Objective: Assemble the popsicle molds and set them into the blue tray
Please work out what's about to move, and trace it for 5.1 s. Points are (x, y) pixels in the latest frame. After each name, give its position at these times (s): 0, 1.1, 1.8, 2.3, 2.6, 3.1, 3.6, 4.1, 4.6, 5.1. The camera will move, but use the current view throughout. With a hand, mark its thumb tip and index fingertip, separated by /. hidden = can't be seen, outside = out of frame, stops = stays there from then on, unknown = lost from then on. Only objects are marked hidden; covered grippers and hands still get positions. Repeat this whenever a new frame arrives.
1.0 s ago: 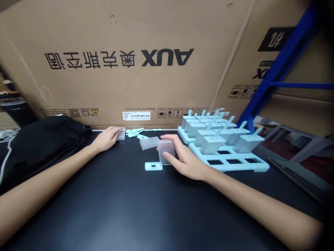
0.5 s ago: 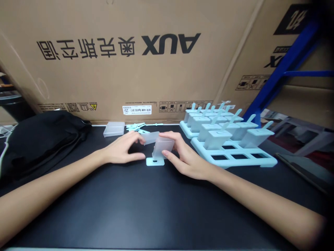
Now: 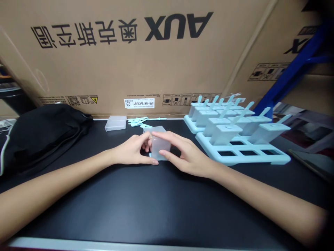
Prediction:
translucent popsicle mold cup: (161, 147) (159, 148) (160, 148) (160, 149) (161, 147) (168, 148) (174, 145) (168, 151) (168, 148) (166, 151)
light blue slotted mold lid: (158, 158) (161, 159) (156, 161) (157, 161) (160, 160) (159, 159) (158, 148) (152, 149) (156, 141) (155, 141)
left hand: (157, 165)/(155, 144) (157, 163)/(159, 148) (157, 163)/(158, 153) (157, 162)/(158, 153) (157, 161)/(150, 153) (160, 161)/(152, 153) (161, 154)/(154, 143) (159, 149)/(152, 142) (160, 150)/(159, 129) (163, 168)/(161, 130)
right hand: (164, 153)/(152, 134) (166, 155)/(150, 134) (165, 160)/(151, 136) (166, 159)/(151, 136) (168, 160)/(155, 136) (166, 156)/(169, 141) (169, 153)/(176, 139) (159, 160)/(161, 150) (160, 155)/(164, 149) (161, 157)/(160, 151)

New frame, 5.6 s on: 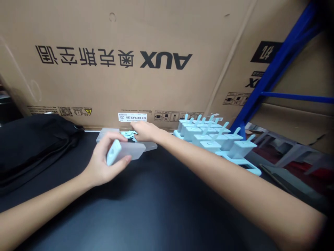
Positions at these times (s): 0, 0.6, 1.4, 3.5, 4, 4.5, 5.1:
translucent popsicle mold cup: (129, 151) (148, 173) (142, 180) (227, 150) (226, 150) stops
translucent popsicle mold cup: (150, 146) (150, 146) (150, 146) (150, 146) (150, 146) (150, 146) (146, 155)
light blue slotted mold lid: (113, 153) (138, 174) (137, 169) (228, 143) stops
light blue popsicle stick: hidden hidden (128, 139) (234, 138) (232, 138) stops
left hand: (130, 155)/(126, 143) (140, 180)/(144, 172) (143, 183)/(137, 176) (146, 188)/(145, 189) (147, 187)/(144, 189) (144, 166)/(147, 162) (140, 162)/(139, 156)
right hand: (137, 135)/(133, 131) (137, 136)/(132, 134) (145, 154)/(140, 147) (221, 131)/(227, 137) unknown

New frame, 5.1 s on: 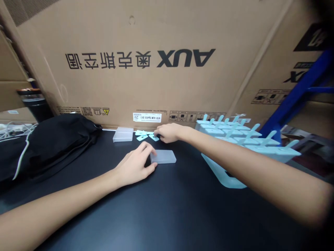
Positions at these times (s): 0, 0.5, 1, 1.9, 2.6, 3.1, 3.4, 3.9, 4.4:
translucent popsicle mold cup: (163, 157) (158, 166) (162, 166) (157, 169) (158, 170) (158, 173) (160, 177) (160, 176) (176, 173)
light blue slotted mold lid: (154, 137) (169, 148) (173, 156) (166, 168) (167, 170) (167, 174) (168, 176) (167, 171) (178, 163)
light blue popsicle stick: (163, 134) (163, 134) (163, 134) (163, 134) (159, 134) (172, 165) (173, 167) (184, 177) (200, 151)
left hand: (156, 164)/(155, 157) (163, 177)/(161, 159) (164, 178)/(158, 156) (170, 173)/(170, 171) (169, 171)/(168, 173) (169, 183)/(166, 172) (171, 189)/(168, 178) (164, 189)/(170, 176) (165, 174)/(177, 159)
right hand: (162, 139)/(156, 138) (174, 153)/(173, 150) (176, 158)/(178, 166) (167, 168)/(172, 181) (163, 137)/(163, 137) (172, 163)/(173, 165) (175, 169)/(175, 170) (190, 182)/(191, 184) (193, 152)/(192, 152)

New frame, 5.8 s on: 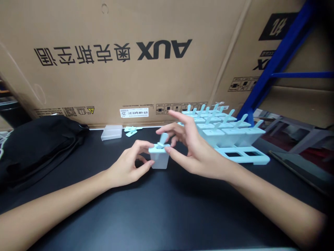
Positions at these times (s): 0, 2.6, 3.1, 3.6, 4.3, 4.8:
translucent popsicle mold cup: (160, 160) (261, 147) stops
light blue slotted mold lid: (159, 149) (267, 139) (264, 138) (267, 138) stops
light blue popsicle stick: (163, 140) hidden (269, 131) hidden hidden hidden
left hand: (152, 163)/(154, 148) (148, 165)/(150, 167) stops
right hand: (168, 149)/(167, 114) (250, 131)/(271, 128) (245, 129)/(254, 126) (244, 129)/(245, 124) (246, 130)/(244, 125) (247, 130)/(244, 126)

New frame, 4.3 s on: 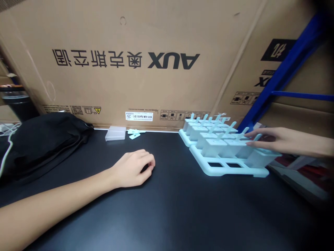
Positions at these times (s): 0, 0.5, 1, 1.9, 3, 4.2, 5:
translucent popsicle mold cup: (115, 136) (115, 136) (116, 135) (134, 140) (157, 157) (154, 155) (145, 148)
light blue slotted mold lid: (134, 136) (134, 136) (134, 136) (154, 154) (153, 172) (153, 166) (133, 141)
light blue slotted mold lid: (133, 131) (133, 131) (133, 131) (151, 147) hidden hidden (157, 151)
left hand: (150, 167)/(151, 169) (150, 167)/(151, 169) (125, 139)/(121, 132) (138, 141)/(134, 138) (156, 167)/(155, 151) (151, 168)/(154, 155) (144, 145)/(135, 130)
right hand: (247, 143)/(245, 138) (248, 143)/(245, 138) (197, 127)/(196, 129) (158, 155)/(158, 153) (158, 167)/(155, 150) (163, 154)/(152, 135) (173, 143)/(173, 139)

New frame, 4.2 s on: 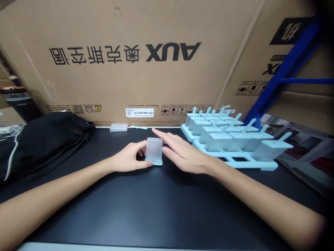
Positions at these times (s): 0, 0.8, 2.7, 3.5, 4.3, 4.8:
translucent popsicle mold cup: (154, 150) (145, 143) (187, 156) (252, 150) stops
light blue slotted mold lid: (154, 162) (132, 137) (191, 146) (258, 139) (251, 141) (255, 143)
light blue slotted mold lid: hidden (158, 146) (158, 146) (145, 143) (145, 132) (146, 134)
light blue popsicle stick: hidden (171, 134) (193, 138) (264, 133) (253, 133) (261, 135)
light blue popsicle stick: (139, 128) (139, 128) (139, 128) (139, 128) (139, 128) (153, 131)
left hand: (153, 164)/(156, 151) (143, 140)/(134, 126) (159, 173)/(162, 154) (146, 151)/(146, 146) (147, 134)/(143, 131) (148, 135)/(147, 134)
right hand: (164, 149)/(153, 130) (174, 137)/(174, 134) (189, 158)/(184, 153) (250, 125)/(259, 131) (235, 136)/(248, 140) (168, 157)/(176, 160)

